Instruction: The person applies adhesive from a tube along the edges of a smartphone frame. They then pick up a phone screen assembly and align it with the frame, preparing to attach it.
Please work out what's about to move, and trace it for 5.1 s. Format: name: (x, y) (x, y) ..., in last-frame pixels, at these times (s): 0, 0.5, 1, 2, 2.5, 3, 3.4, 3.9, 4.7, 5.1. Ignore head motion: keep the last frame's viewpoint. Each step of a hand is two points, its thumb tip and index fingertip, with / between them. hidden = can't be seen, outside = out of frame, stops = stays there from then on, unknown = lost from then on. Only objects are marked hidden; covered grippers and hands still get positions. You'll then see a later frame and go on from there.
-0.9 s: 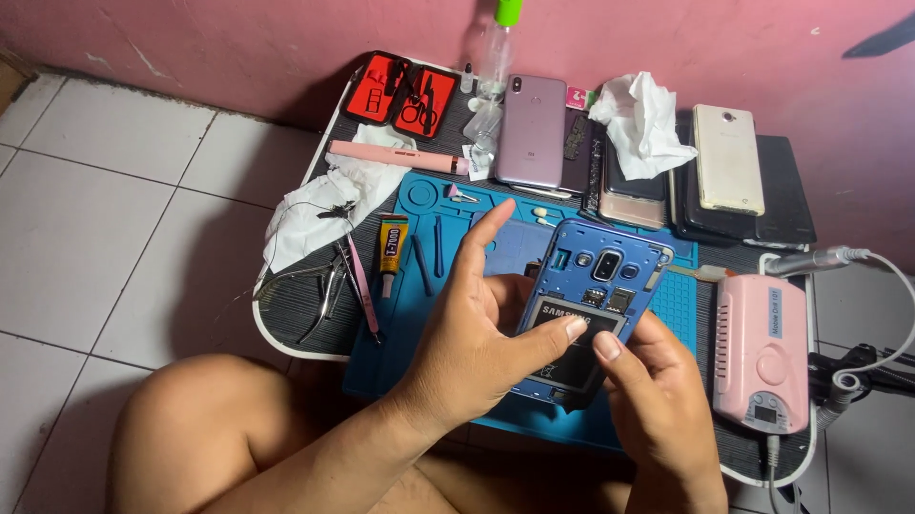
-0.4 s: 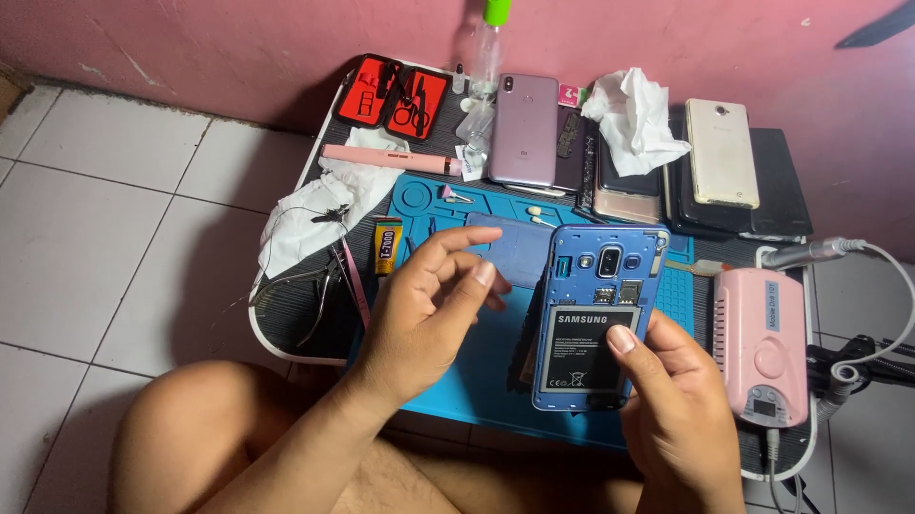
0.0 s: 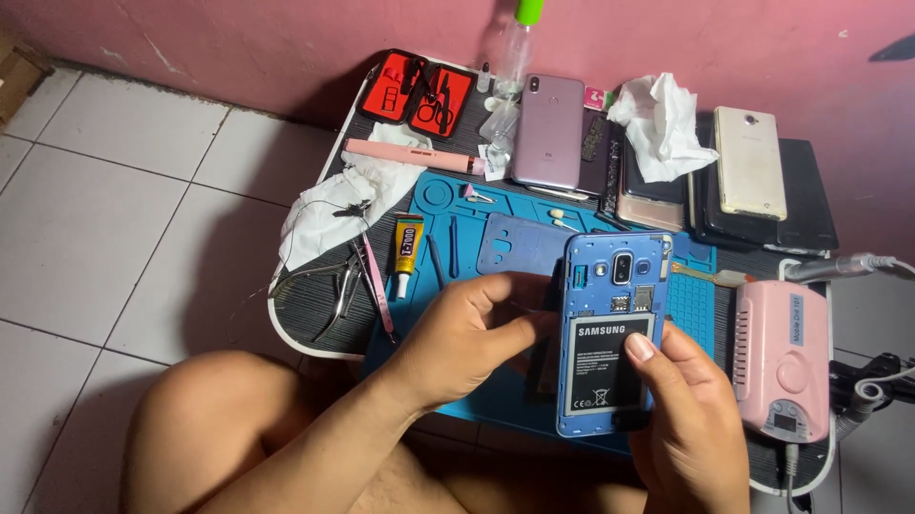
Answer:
blue Samsung phone frame with exposed battery: (612, 333) (642, 324) (616, 331) (621, 331) (612, 327) (601, 327) (611, 326) (603, 325) (598, 318) (586, 312)
black phone screen assembly: (549, 340) (570, 314) (557, 332) (559, 326) (553, 330) hidden hidden hidden hidden hidden
left hand: (554, 320)/(571, 288) (547, 308)/(564, 270) (553, 313)/(578, 277) (550, 307)/(578, 275) (549, 306)/(576, 275) (550, 307)/(580, 278) (550, 308)/(578, 283) (550, 304)/(579, 288) (550, 304)/(569, 282) (541, 296)/(561, 277)
right hand: (634, 337)/(607, 308) (656, 335)/(636, 291) (634, 336)/(613, 307) (639, 340)/(621, 309) (630, 335)/(616, 307) (622, 334)/(610, 305) (631, 334)/(623, 303) (623, 335)/(613, 307) (612, 337)/(650, 312) (604, 349)/(631, 291)

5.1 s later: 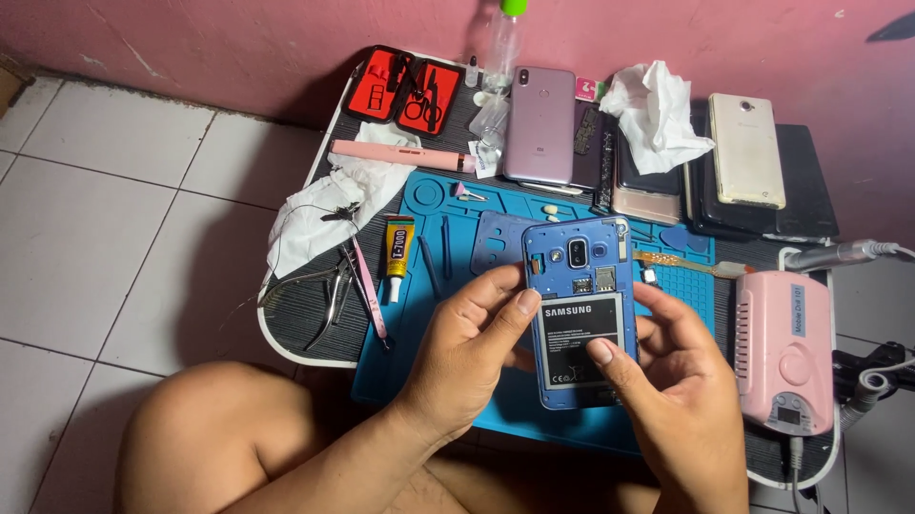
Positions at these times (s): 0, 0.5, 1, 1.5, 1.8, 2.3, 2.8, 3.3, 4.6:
blue Samsung phone frame with exposed battery: (580, 311) (575, 293) (554, 288) (588, 313) (581, 318) (576, 325) (572, 330) (571, 335) (579, 333)
left hand: (533, 297)/(554, 276) (581, 361)/(525, 257) (569, 366)/(523, 249) (544, 319)/(549, 281) (536, 315)/(543, 303) (547, 314)/(551, 299) (536, 273)/(529, 303) (537, 277)/(534, 300) (540, 277)/(539, 299)
right hand: (600, 348)/(626, 288) (589, 328)/(608, 299) (592, 345)/(575, 321) (612, 328)/(601, 292) (597, 335)/(590, 298) (583, 342)/(584, 296) (577, 340)/(579, 295) (575, 344)/(579, 299) (573, 349)/(591, 317)

